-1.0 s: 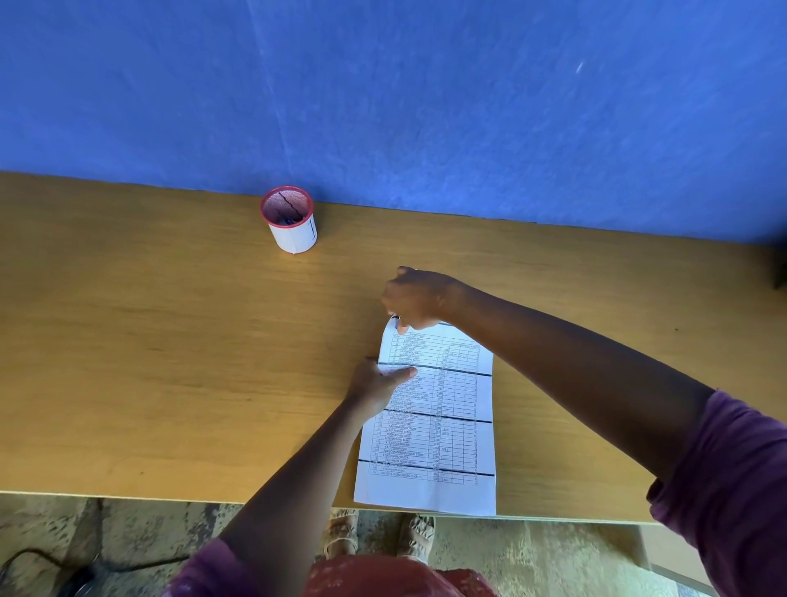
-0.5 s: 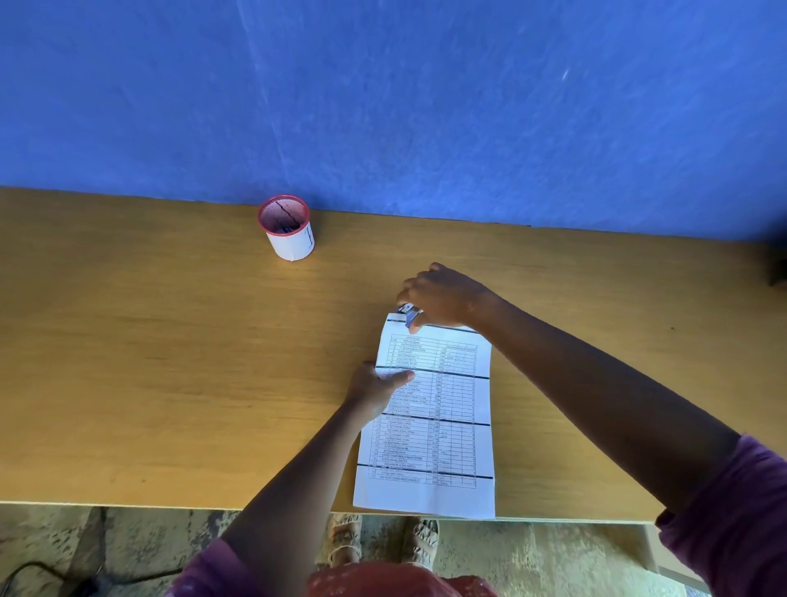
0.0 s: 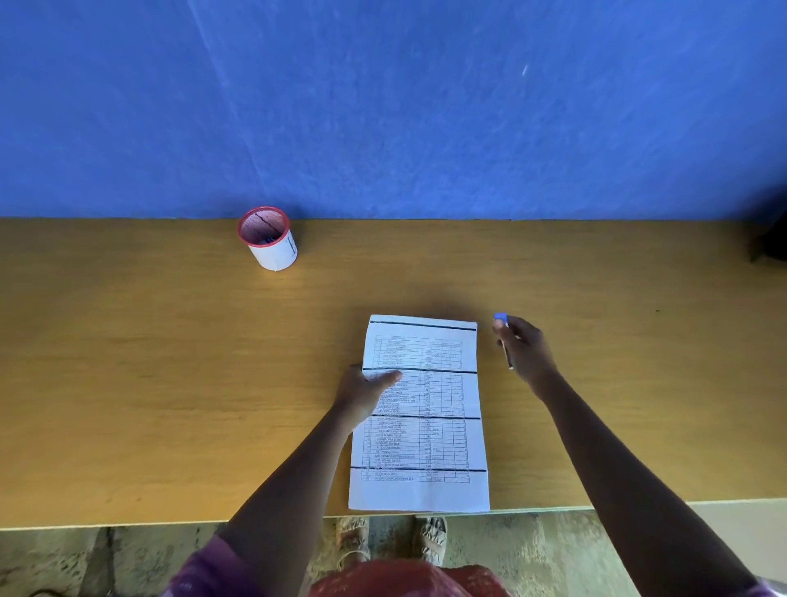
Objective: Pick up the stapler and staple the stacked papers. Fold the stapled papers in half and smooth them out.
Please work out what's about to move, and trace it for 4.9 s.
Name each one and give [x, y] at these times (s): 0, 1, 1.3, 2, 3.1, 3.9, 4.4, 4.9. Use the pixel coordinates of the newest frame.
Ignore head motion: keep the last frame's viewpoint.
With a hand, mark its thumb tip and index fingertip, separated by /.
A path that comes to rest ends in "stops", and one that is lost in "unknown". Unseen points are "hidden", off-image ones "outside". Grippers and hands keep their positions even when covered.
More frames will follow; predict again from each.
blue and silver stapler: [504, 338] [565, 369] [572, 379] stops
stack of printed papers: [419, 412] [423, 414] [428, 407] [443, 311] [433, 276] [385, 347] [390, 350] [402, 359]
left hand: [400, 374]/[394, 378] [403, 373]/[395, 371] [411, 368]/[404, 359] [418, 308]/[406, 291] [408, 337]/[423, 282] [442, 302]/[430, 299] [441, 307]/[432, 305] [436, 308]/[424, 311]
right hand: [499, 325]/[495, 329] [550, 368]/[585, 358] [511, 357]/[547, 337] [465, 313]/[473, 296] [463, 304]/[460, 297] [453, 321]/[440, 317] [454, 322]/[439, 322] [463, 307]/[453, 319]

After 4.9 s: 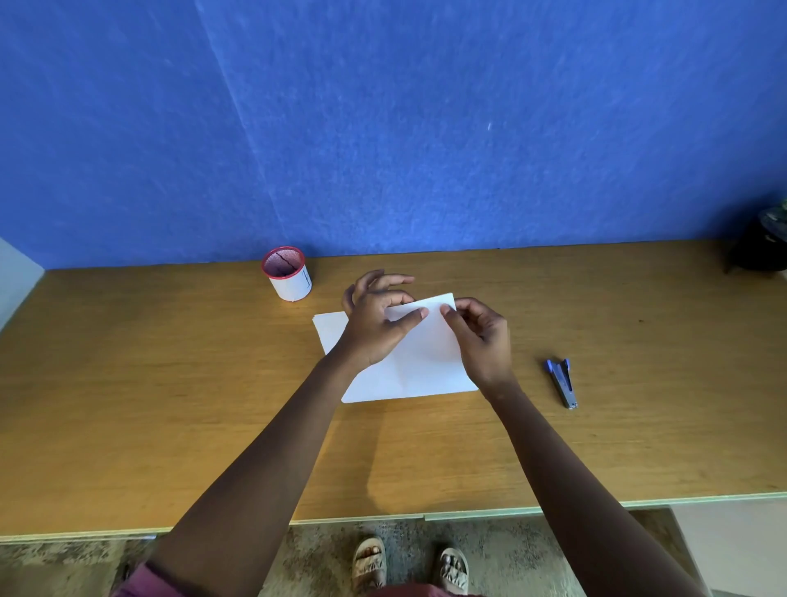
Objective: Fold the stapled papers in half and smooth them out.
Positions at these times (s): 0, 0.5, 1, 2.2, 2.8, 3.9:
stack of printed papers: [400, 354] [402, 357] [414, 319] [414, 319] [396, 327] [390, 323]
left hand: [426, 310]/[416, 314] [428, 313]/[419, 314] [481, 348]/[419, 286] [383, 321]/[379, 306] [372, 328]/[368, 325] [382, 369]/[364, 332]
right hand: [447, 307]/[440, 318] [447, 310]/[447, 322] [446, 262]/[445, 270] [454, 323]/[450, 315] [443, 324]/[439, 317] [407, 365]/[421, 329]

